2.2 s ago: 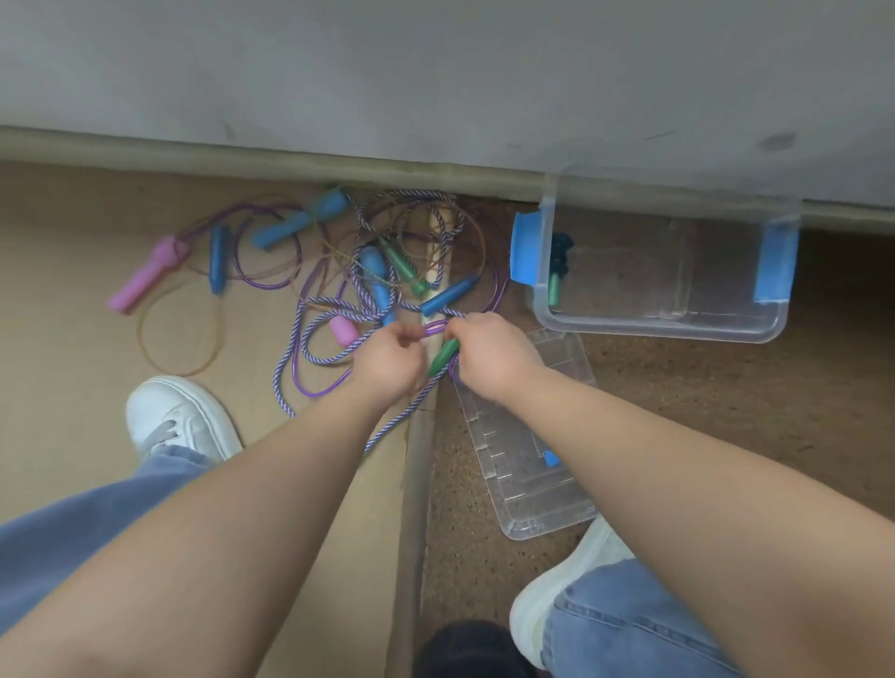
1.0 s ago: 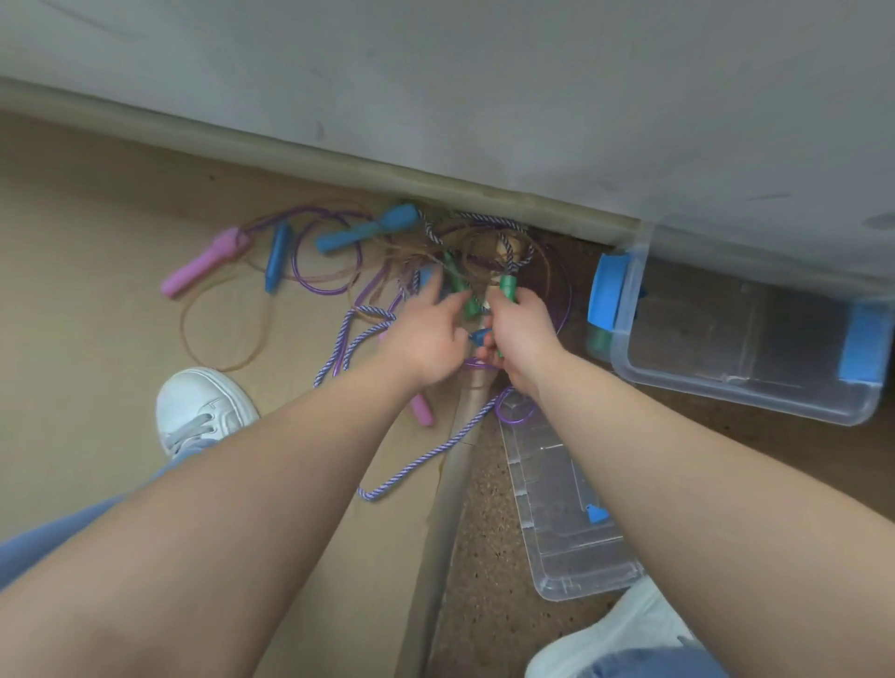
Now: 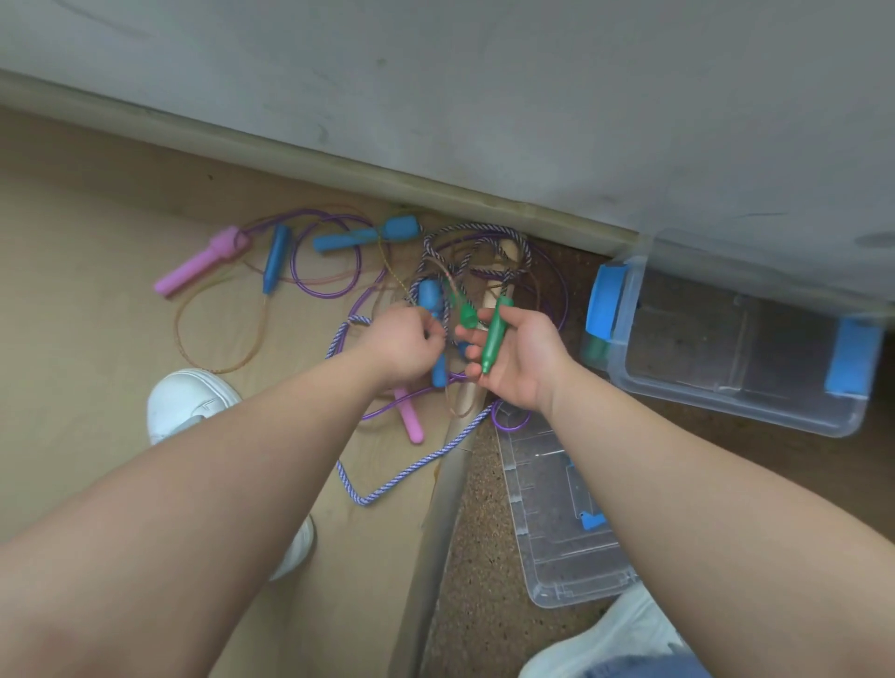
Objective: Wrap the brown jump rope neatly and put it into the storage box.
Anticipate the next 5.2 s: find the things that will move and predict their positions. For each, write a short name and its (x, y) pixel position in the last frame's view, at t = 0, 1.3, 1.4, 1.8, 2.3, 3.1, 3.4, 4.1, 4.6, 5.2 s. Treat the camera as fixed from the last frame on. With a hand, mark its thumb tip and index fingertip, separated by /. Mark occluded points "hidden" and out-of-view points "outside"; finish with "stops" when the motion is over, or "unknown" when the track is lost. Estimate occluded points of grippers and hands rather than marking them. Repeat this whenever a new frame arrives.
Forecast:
brown jump rope with green handles: (495, 333) (568, 406) (554, 396) (512, 407) (484, 401) (527, 433) (536, 423) (554, 405) (602, 416) (859, 526)
left hand: (434, 324)/(430, 331) (406, 348)/(436, 369) (443, 383)/(456, 406) (472, 451)/(481, 454) (455, 381)/(456, 346) (445, 366)/(427, 367) (467, 370)/(465, 372) (496, 462)/(530, 448) (477, 469)/(508, 448) (531, 572)/(495, 459)
right hand: (492, 312)/(478, 318) (548, 405)/(545, 414) (538, 397)/(532, 401) (477, 381)/(483, 383) (465, 431)/(454, 426) (514, 480)/(490, 485) (528, 468)/(502, 473) (526, 411)/(519, 416) (534, 456)/(533, 466) outside

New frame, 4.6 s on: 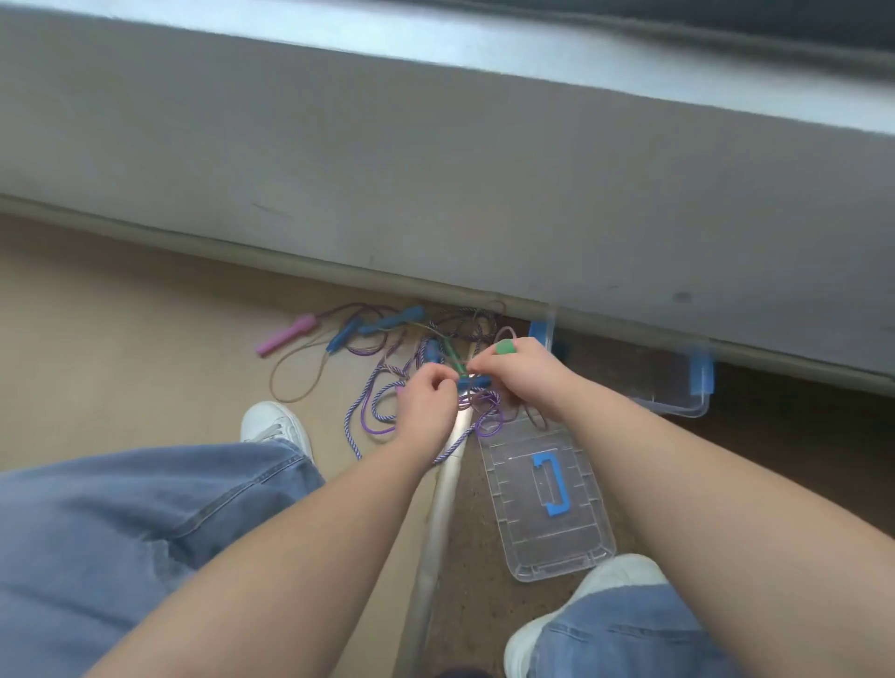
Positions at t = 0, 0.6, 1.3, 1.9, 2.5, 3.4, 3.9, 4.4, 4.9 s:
brown jump rope with green handles: (502, 351) (556, 337) (522, 343) (554, 297) (538, 328) (530, 364) (486, 400) (525, 390) (593, 391)
left hand: (449, 388)/(464, 376) (467, 400)/(451, 356) (442, 216)/(472, 218) (467, 275)/(507, 316) (436, 331)/(449, 344) (446, 335)/(462, 328) (444, 319)/(458, 302) (439, 327)/(444, 335) (544, 372)/(565, 334)
right hand: (472, 367)/(472, 373) (565, 274)/(579, 309) (467, 379)/(479, 334) (532, 235)/(530, 275) (507, 346)/(551, 354) (533, 374)/(539, 354) (523, 405)/(468, 376) (511, 381)/(506, 387) (579, 339)/(550, 353)

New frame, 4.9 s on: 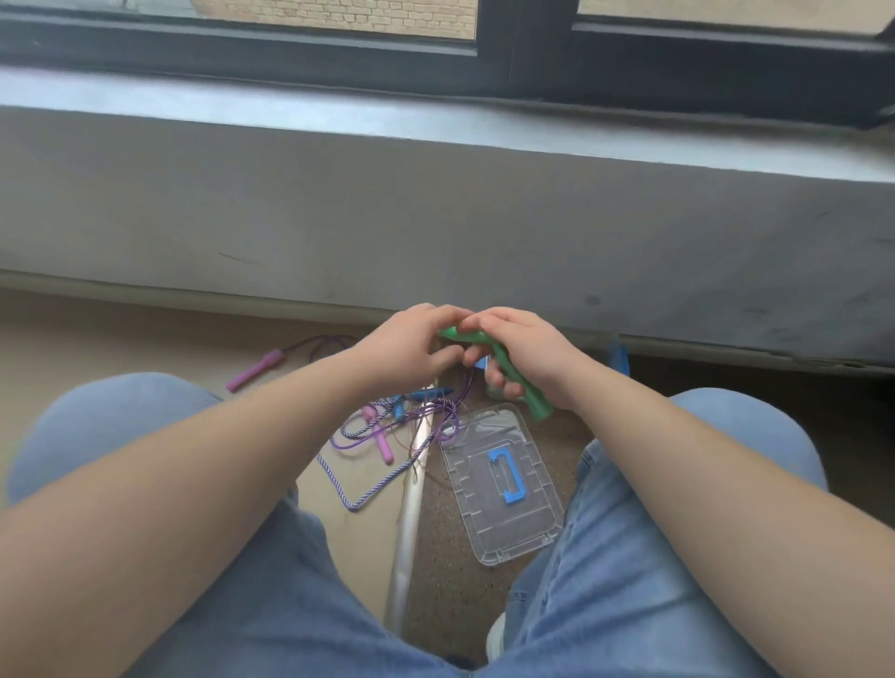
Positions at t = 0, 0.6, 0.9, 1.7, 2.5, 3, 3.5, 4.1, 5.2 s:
brown jump rope with green handles: (496, 355) (482, 368) (472, 361) (451, 328) (432, 367) (472, 324) (433, 377) (469, 336) (467, 341)
left hand: (459, 345)/(474, 317) (414, 350)/(434, 351) (434, 351)/(454, 347) (436, 363)/(435, 383) (432, 328)/(420, 373) (458, 356)/(433, 392) (439, 327)/(410, 357) (456, 372)/(444, 395) (454, 372)/(430, 395)
right hand: (480, 317)/(460, 330) (495, 363)/(474, 359) (477, 342)/(468, 356) (447, 337)/(447, 350) (437, 378)/(438, 379) (475, 334)/(467, 300) (439, 388)/(426, 370) (474, 345)/(473, 328) (470, 355)/(483, 360)

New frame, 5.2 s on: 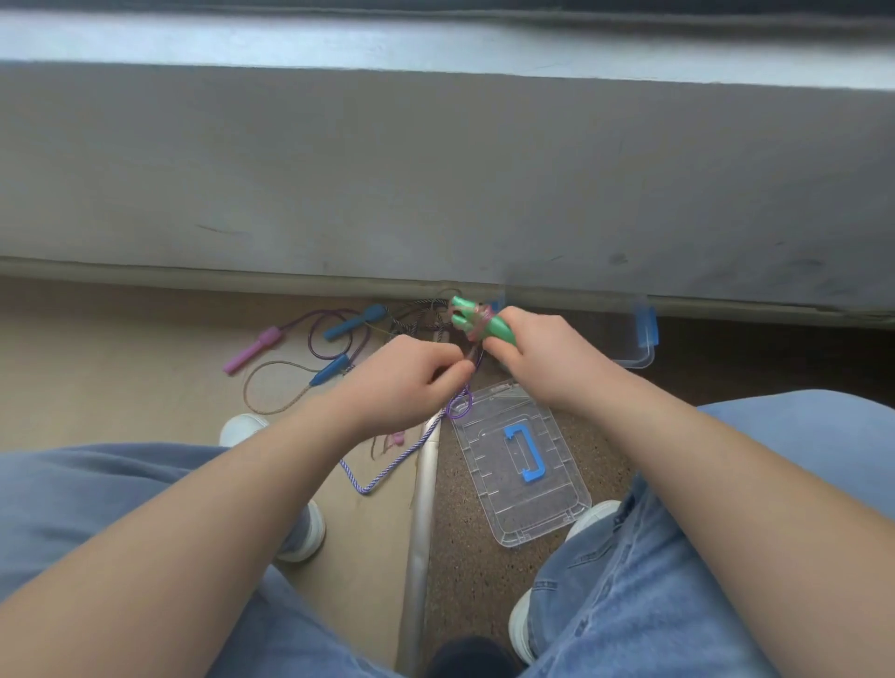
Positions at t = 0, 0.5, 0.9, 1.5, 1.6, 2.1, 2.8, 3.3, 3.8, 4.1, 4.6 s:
brown jump rope with green handles: (480, 322) (438, 386) (476, 311) (437, 410) (433, 397) (480, 313) (436, 387) (493, 323) (434, 389) (457, 331) (470, 382)
left hand: (467, 360)/(439, 387) (453, 329)/(409, 373) (455, 343)/(444, 384) (462, 349)/(407, 368) (444, 331)/(395, 363) (463, 362)/(449, 385) (438, 336)/(399, 363) (480, 391)/(448, 405) (437, 329)/(394, 364) (433, 345)/(428, 382) (474, 373)/(440, 370)
right hand: (484, 338)/(499, 342) (440, 404)/(431, 403) (472, 330)/(494, 345) (444, 419)/(446, 416) (438, 415)/(444, 413) (475, 327)/(498, 345) (452, 402)/(453, 405) (505, 337)/(517, 338) (447, 404)/(449, 405) (459, 352)/(474, 359) (476, 394)/(487, 392)

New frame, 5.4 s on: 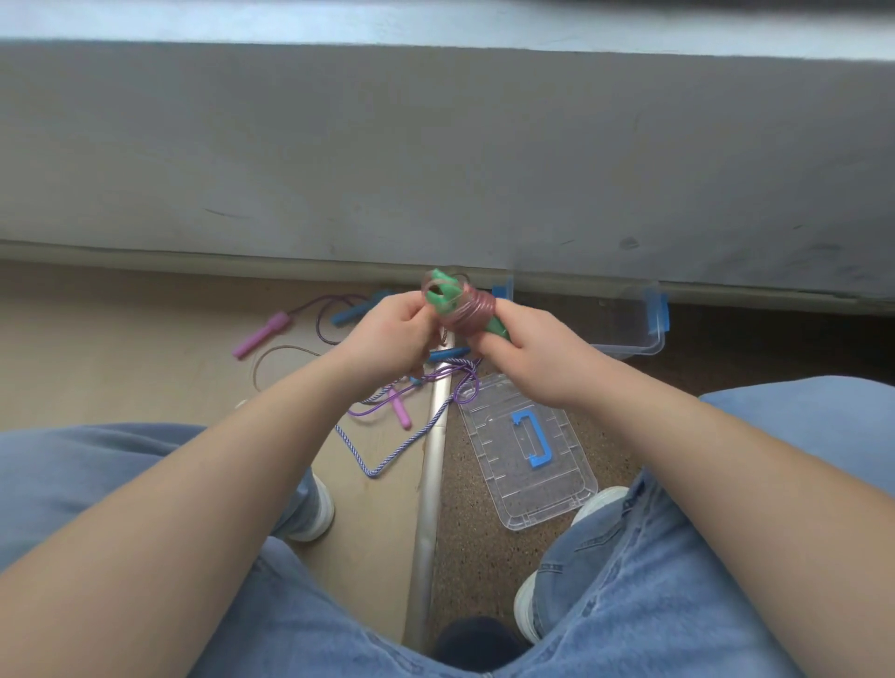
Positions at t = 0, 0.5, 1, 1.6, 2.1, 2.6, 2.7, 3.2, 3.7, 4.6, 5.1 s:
brown jump rope with green handles: (464, 305) (478, 288) (479, 291) (480, 286) (504, 263) (492, 282) (490, 283) (469, 291) (478, 280) (490, 279) (478, 297)
left hand: (441, 309)/(437, 333) (439, 300)/(444, 297) (469, 323)/(474, 306) (447, 300)/(454, 268) (426, 272)/(434, 261) (451, 280)/(456, 290) (451, 286)/(455, 275) (434, 342)/(453, 278) (466, 321)/(477, 313) (438, 281)/(441, 276) (469, 307)/(465, 284)
right hand: (468, 333)/(467, 331) (484, 314)/(491, 247) (477, 314)/(473, 278) (483, 311)/(475, 278) (501, 284)/(492, 270) (493, 304)/(486, 283) (494, 305)/(487, 284) (476, 313)/(464, 304) (481, 303)/(468, 305) (494, 299)/(483, 289) (470, 315)/(468, 299)

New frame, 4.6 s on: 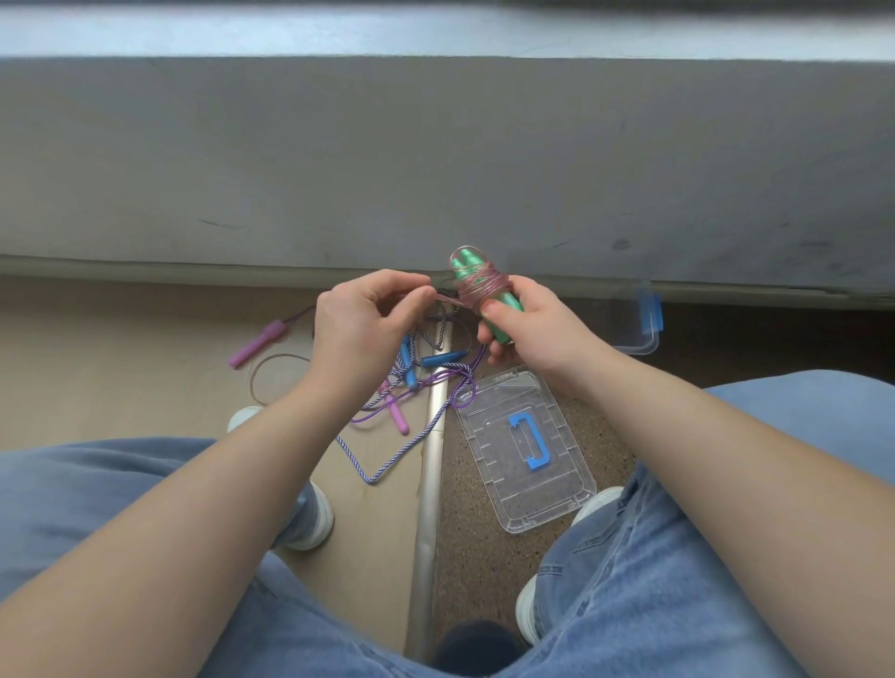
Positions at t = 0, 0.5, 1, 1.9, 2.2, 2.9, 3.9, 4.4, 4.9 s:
brown jump rope with green handles: (481, 284) (469, 302) (464, 305) (464, 298) (464, 300) (452, 303) (448, 306) (447, 293) (454, 296)
left hand: (429, 287)/(432, 282) (460, 311)/(456, 289) (439, 280)/(446, 281) (426, 286)/(436, 263) (434, 287)/(433, 281) (429, 296)/(428, 295) (417, 306)/(418, 301) (420, 284)/(425, 283) (419, 281)/(424, 263)
right hand: (486, 303)/(474, 294) (461, 320)/(459, 304) (459, 324)/(455, 308) (464, 315)/(462, 291) (465, 317)/(464, 286) (467, 329)/(462, 287) (476, 334)/(465, 281) (483, 327)/(470, 268) (479, 324)/(462, 271)

